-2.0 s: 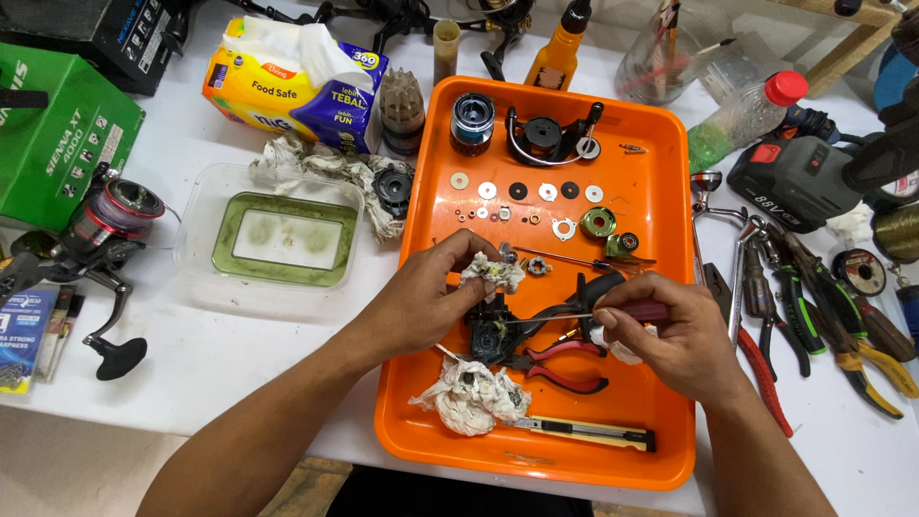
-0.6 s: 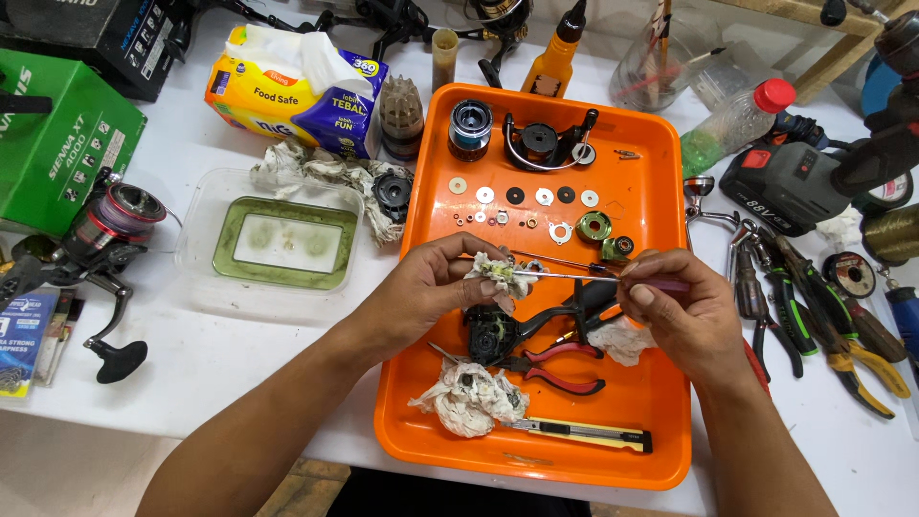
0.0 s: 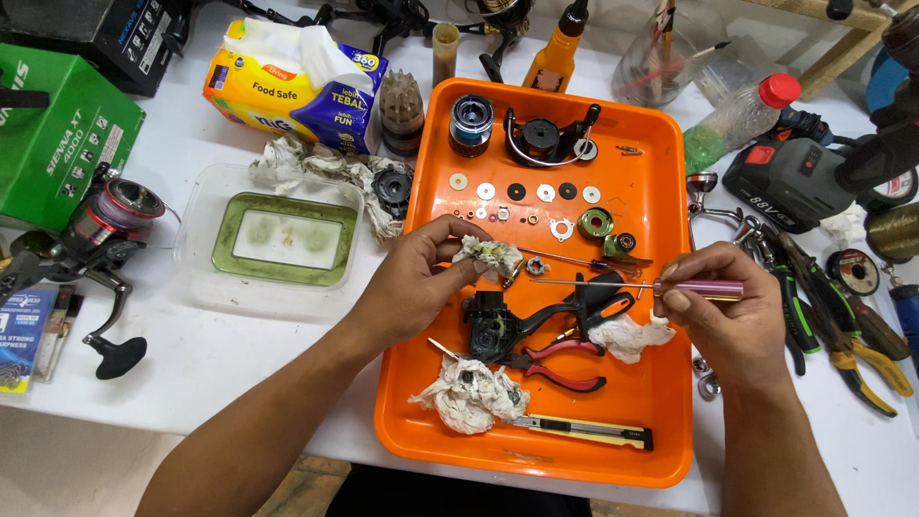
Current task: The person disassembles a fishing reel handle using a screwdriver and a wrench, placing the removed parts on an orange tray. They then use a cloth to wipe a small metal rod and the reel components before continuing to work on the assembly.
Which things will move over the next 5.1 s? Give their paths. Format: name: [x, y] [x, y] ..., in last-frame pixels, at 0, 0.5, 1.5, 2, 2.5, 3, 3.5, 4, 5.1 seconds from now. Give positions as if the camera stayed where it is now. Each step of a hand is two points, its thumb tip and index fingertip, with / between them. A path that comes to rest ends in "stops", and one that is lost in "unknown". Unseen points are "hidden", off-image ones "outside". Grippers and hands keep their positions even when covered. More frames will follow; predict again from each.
pink-handled screwdriver: [653, 287] [600, 332] [594, 322] [598, 320] [634, 287] [638, 278] [624, 315] [592, 347] [543, 381]
grease-stained tissue wad: [490, 258] [496, 272] [496, 273] [499, 274] [502, 270] [502, 284] [498, 267] [500, 275] [505, 279]
left hand: [482, 262]/[488, 242] [493, 282]/[503, 259] [494, 281]/[501, 259] [497, 284]/[506, 262] [496, 280]/[505, 259] [492, 289]/[513, 275] [489, 272]/[506, 254] [492, 277]/[511, 261] [493, 283]/[512, 268]
right hand: [666, 294]/[675, 277] [594, 343]/[593, 329] [592, 332]/[588, 324] [599, 331]/[594, 320] [664, 292]/[655, 279] [672, 274]/[657, 268] [632, 308]/[630, 307] [590, 347]/[595, 346] [542, 380]/[557, 390]

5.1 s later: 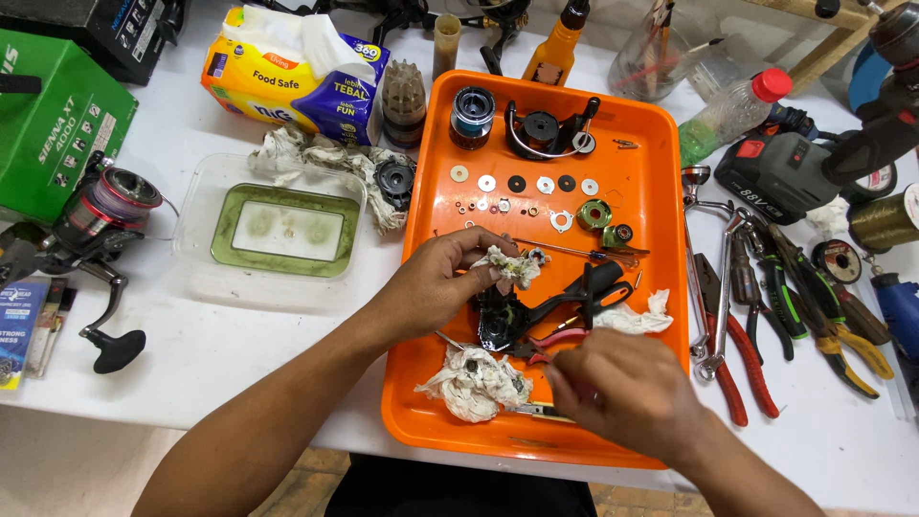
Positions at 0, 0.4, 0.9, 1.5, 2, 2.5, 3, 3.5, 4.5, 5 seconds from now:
pink-handled screwdriver: [551, 365] [539, 394] [534, 396] [541, 388] [596, 340] [600, 325] [631, 289] [609, 271] [624, 309] [582, 333]
grease-stained tissue wad: [510, 267] [511, 267] [512, 267] [510, 267] [509, 267] [510, 267] [508, 258] [506, 253] [492, 237] [498, 246]
left hand: [498, 271]/[517, 256] [499, 271]/[517, 256] [499, 269]/[517, 255] [501, 269]/[518, 256] [499, 268]/[516, 256] [499, 269]/[516, 255] [498, 264]/[513, 236] [491, 253]/[503, 233] [481, 237]/[482, 224] [488, 245]/[493, 231]
right hand: [550, 364]/[565, 373] [528, 409]/[547, 407] [520, 416]/[539, 418] [530, 401]/[549, 406] [599, 361]/[598, 348] [620, 334]/[612, 323] [652, 305]/[648, 284] [619, 287]/[620, 263] [639, 315]/[641, 300] [585, 342]/[582, 329]

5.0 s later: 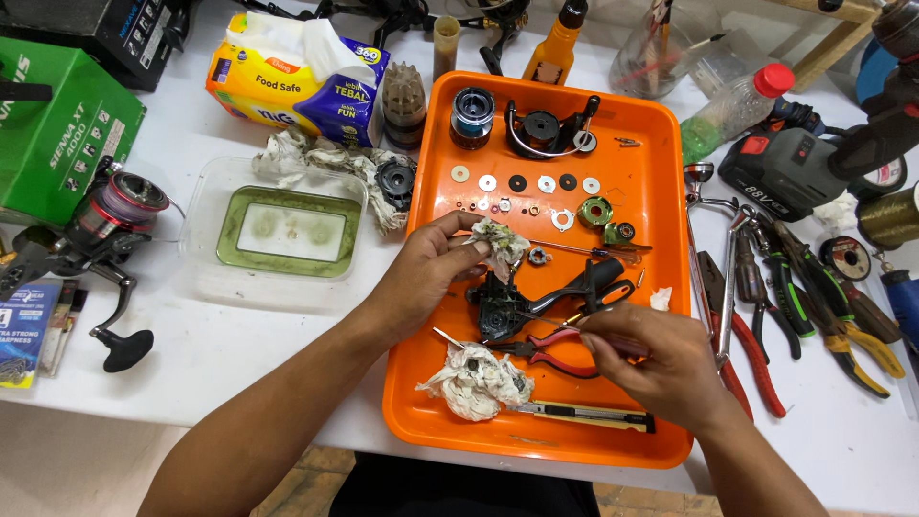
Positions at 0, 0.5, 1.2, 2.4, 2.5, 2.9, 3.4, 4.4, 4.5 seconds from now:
pink-handled screwdriver: [582, 332] [545, 365] [527, 384] [522, 380] [522, 388] [523, 384] [526, 385] [637, 264] [652, 266]
left hand: [488, 245]/[493, 231] [491, 249]/[497, 235] [494, 252]/[502, 239] [494, 253]/[501, 238] [494, 253]/[501, 238] [493, 253]/[501, 237] [494, 254]/[500, 238] [502, 255]/[517, 238] [496, 252]/[509, 234]
right hand: [585, 341]/[582, 328] [546, 377]/[553, 364] [517, 405]/[529, 390] [516, 416]/[529, 400] [515, 420]/[527, 403] [513, 416]/[525, 398] [524, 416]/[535, 398] [675, 237]/[650, 249] [693, 241]/[668, 249]

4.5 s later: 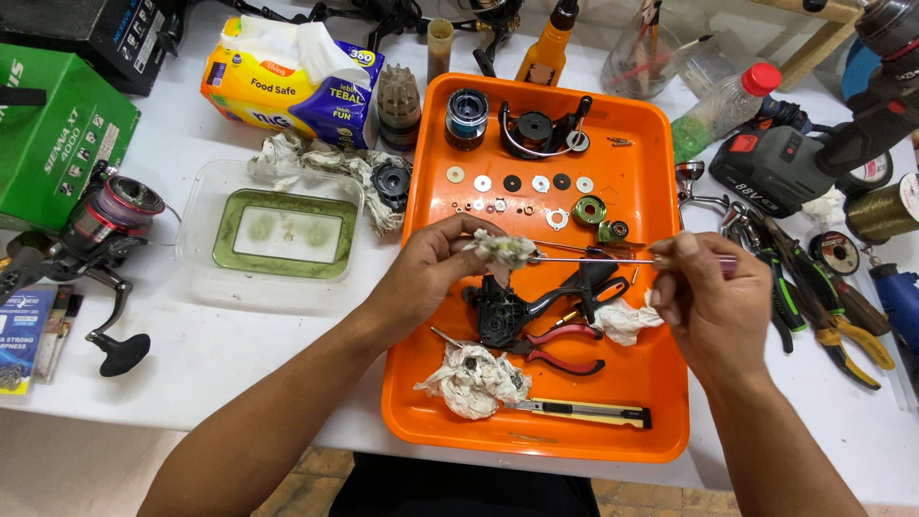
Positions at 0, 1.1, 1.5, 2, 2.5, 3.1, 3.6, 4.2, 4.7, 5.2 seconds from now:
pink-handled screwdriver: [646, 261] [593, 287] [603, 280] [629, 270] [607, 270] [642, 281] [588, 327] [575, 302] [517, 326] [526, 355]
left hand: [492, 250]/[505, 232] [496, 255]/[509, 234] [494, 255]/[507, 235] [493, 255]/[501, 237] [488, 249]/[489, 235] [480, 242]/[480, 223] [487, 250]/[487, 235] [492, 254]/[500, 236] stops
right hand: [686, 236]/[662, 245] [594, 271]/[591, 278] [615, 258]/[607, 268] [652, 255]/[640, 258] [624, 285]/[615, 271] [654, 293]/[649, 280] [587, 333]/[582, 323] [571, 301]/[565, 299] [520, 346]/[538, 358] [517, 376]/[527, 372]

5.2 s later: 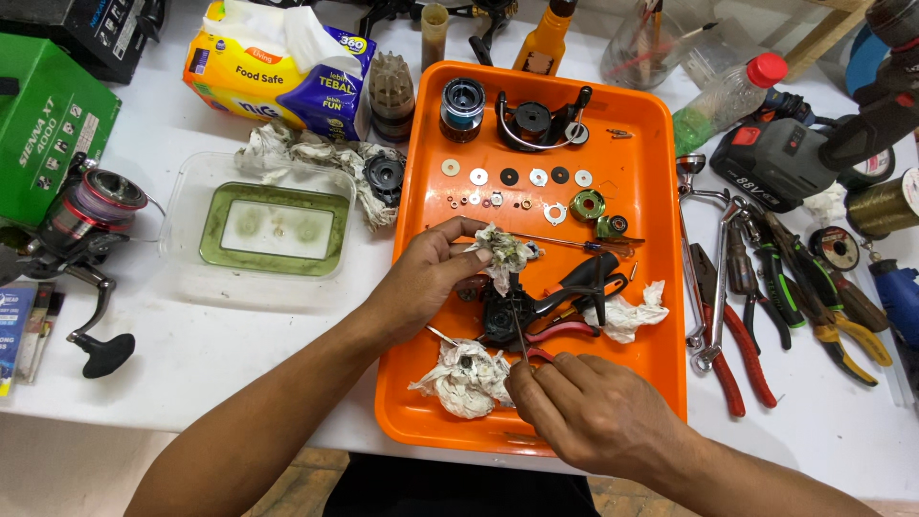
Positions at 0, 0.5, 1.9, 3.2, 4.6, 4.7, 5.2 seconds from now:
pink-handled screwdriver: [524, 356] [527, 352] [539, 353] [547, 355] [661, 262] [649, 269] [611, 323]
grease-stained tissue wad: [504, 254] [503, 254] [503, 253] [504, 254] [490, 237] [493, 242] [503, 248]
left hand: [491, 253]/[500, 237] [491, 254]/[500, 237] [491, 254]/[497, 237] [492, 254]/[499, 237] [477, 235]/[485, 227] [481, 239]/[488, 230] [489, 250]/[499, 231]
right hand: [514, 378]/[525, 373] [517, 376]/[526, 365] [530, 380]/[538, 365] [556, 376]/[555, 368] [679, 256]/[662, 255] [664, 281]/[651, 261] [605, 324]/[598, 316]

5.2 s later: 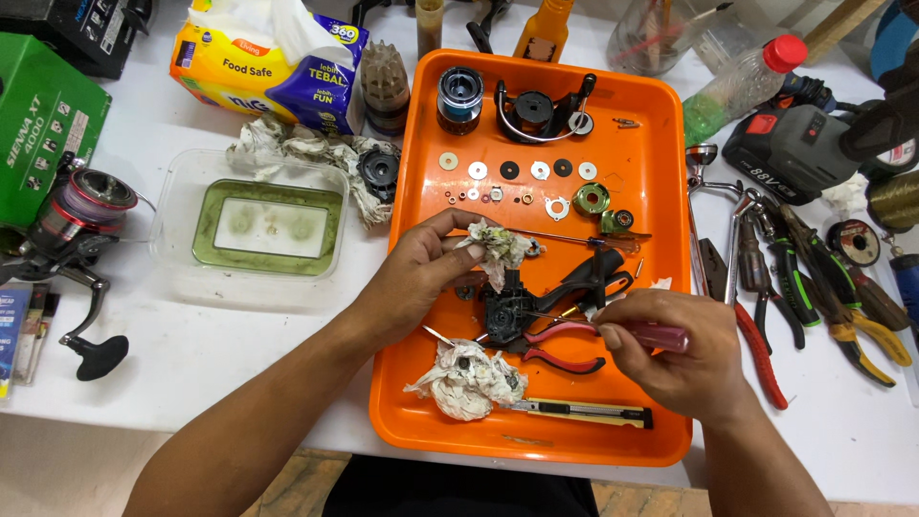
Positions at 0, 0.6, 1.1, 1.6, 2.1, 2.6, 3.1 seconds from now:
pink-handled screwdriver: [610, 329] [588, 336] [595, 336] [569, 371] [547, 375] stops
right hand: [604, 331]/[597, 321] [583, 331]/[575, 326] [585, 333]/[576, 325] [560, 363]/[569, 364] [537, 382]/[554, 384] [537, 384]/[554, 392] [539, 386]/[552, 396]

